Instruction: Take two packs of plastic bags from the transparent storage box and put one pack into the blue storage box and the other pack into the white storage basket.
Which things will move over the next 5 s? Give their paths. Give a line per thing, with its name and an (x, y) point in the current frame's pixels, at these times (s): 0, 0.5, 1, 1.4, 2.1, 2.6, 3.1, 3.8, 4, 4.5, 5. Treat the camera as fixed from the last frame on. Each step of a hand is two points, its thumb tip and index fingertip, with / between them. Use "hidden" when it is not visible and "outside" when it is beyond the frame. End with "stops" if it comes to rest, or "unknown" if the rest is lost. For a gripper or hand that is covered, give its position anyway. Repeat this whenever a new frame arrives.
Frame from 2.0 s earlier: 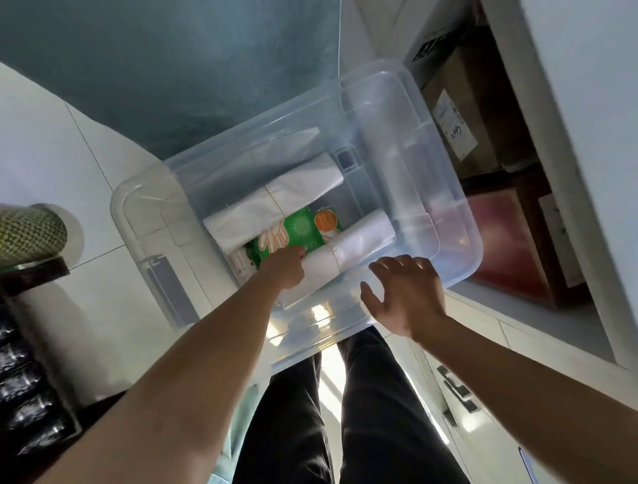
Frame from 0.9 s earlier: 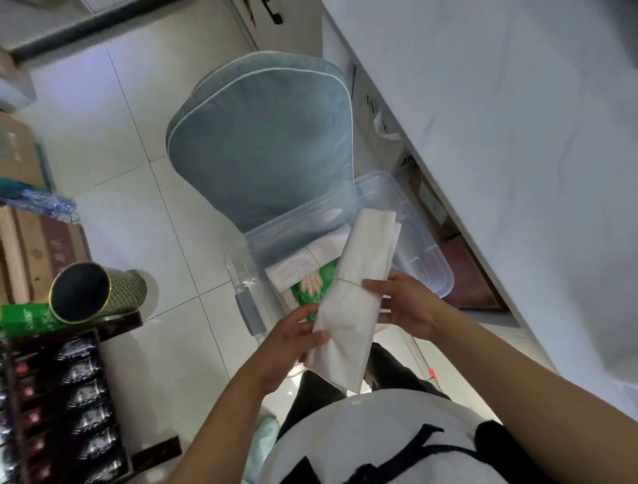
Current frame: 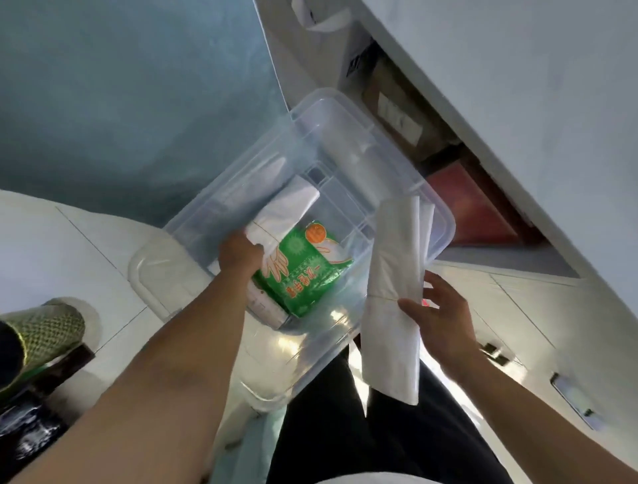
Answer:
white plastic bag bundle with rubber band: (395, 297) (388, 300) (444, 483) hidden hidden hidden outside hidden hidden hidden hidden
white plastic bag bundle with rubber band: (269, 226) (277, 223) (273, 268) outside hidden outside outside outside outside outside outside
left hand: (257, 247)/(244, 231) (261, 235)/(258, 220) (250, 289)/(253, 280) outside unknown
right hand: (402, 303)/(406, 272) (401, 305)/(409, 276) (397, 356)/(402, 331) outside unknown

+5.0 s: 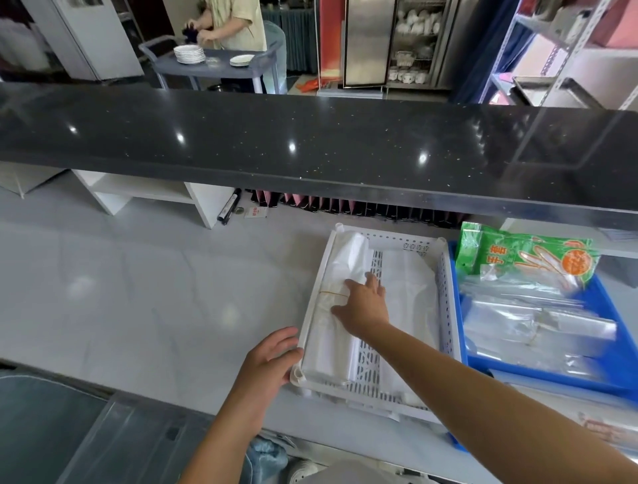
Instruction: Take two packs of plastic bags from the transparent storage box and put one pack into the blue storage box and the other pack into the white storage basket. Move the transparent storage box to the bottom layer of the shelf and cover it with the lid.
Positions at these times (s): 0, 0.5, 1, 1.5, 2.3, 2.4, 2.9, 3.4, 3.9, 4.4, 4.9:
transparent storage box: (145, 444) (145, 444) (145, 444) (145, 444) outside outside outside outside outside outside outside
left hand: (299, 352)/(300, 331) (301, 365)/(294, 337) outside outside outside outside outside outside outside outside outside
right hand: (337, 307)/(347, 282) (340, 316)/(345, 288) outside/(241, 457) outside outside outside outside/(153, 477) outside outside outside outside

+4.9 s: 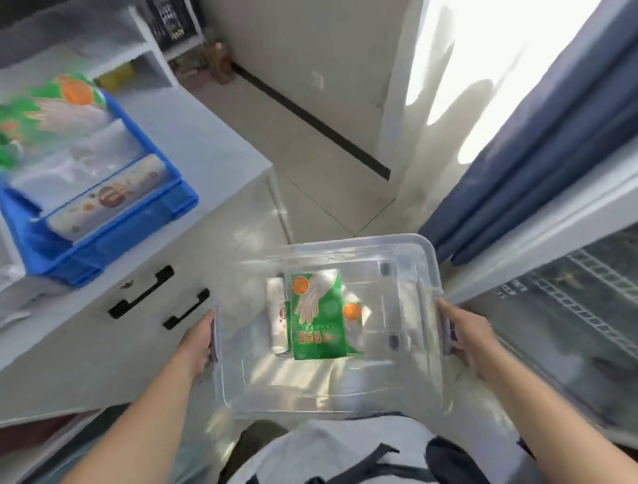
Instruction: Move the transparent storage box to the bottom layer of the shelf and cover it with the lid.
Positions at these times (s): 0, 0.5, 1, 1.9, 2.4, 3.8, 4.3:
transparent storage box: (329, 324) (407, 267) (370, 148) (307, 64) (242, 19) outside outside
left hand: (223, 308)/(234, 323) (371, 182)/(358, 195) (322, 97)/(319, 98) (232, 57)/(244, 71) (165, 19)/(175, 36) outside outside
right hand: (437, 301)/(439, 317) (505, 315)/(491, 328) (453, 158)/(446, 167) (347, 5)/(353, 32) outside outside outside

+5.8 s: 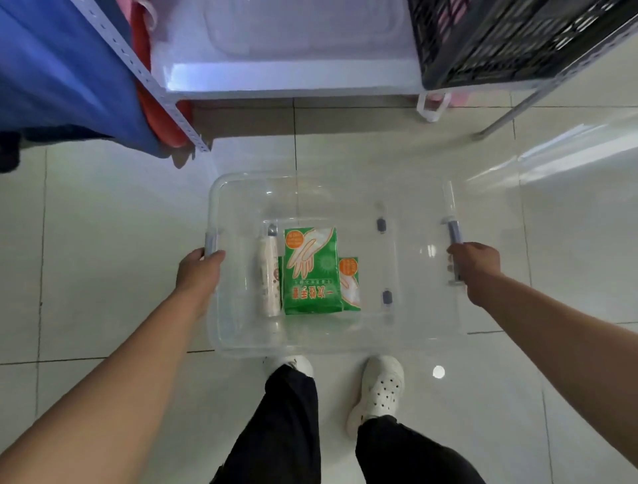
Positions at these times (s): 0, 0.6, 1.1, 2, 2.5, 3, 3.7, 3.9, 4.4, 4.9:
transparent storage box: (334, 264) (309, 240) (321, 244) stops
transparent box lid: (304, 22) (304, 22) (304, 22) (304, 22) (306, 18) (318, 55) (301, 166) (318, 227) stops
left hand: (221, 250)/(220, 251) (226, 224)/(215, 224) (218, 189)/(200, 171) (285, 117)/(263, 79) (265, 66)/(263, 51) (237, 96)/(242, 77) (170, 39)/outside (224, 126)/(222, 110) (229, 179)/(204, 165) (230, 177)/(222, 174)
right hand: (445, 251)/(445, 251) (394, 206)/(407, 202) (390, 196)/(408, 183) (339, 121)/(355, 80) (340, 128)/(353, 80) (380, 144)/(410, 105) (407, 126)/(406, 118) (400, 188)/(407, 182) (387, 211)/(396, 193) (386, 205)/(405, 211)

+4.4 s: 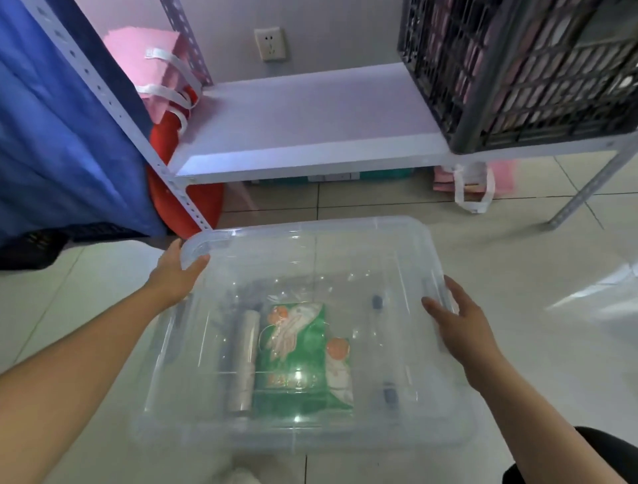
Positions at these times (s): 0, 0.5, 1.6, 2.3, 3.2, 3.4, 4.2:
transparent storage box: (307, 347) (307, 347) (311, 339) (329, 319) (329, 299) (311, 237) outside
transparent box lid: (307, 324) (315, 325) (315, 324) (333, 303) (331, 264) (315, 177) outside
left hand: (212, 255)/(192, 242) (213, 253)/(211, 254) (202, 289)/(213, 266) (221, 272)/(225, 248) (177, 279)/(186, 280) (118, 209)/(146, 218) outside
right hand: (424, 298)/(436, 273) (422, 287)/(456, 300) (450, 319)/(464, 294) (474, 300)/(490, 299) (483, 260)/(479, 250) (543, 192)/(576, 110) outside

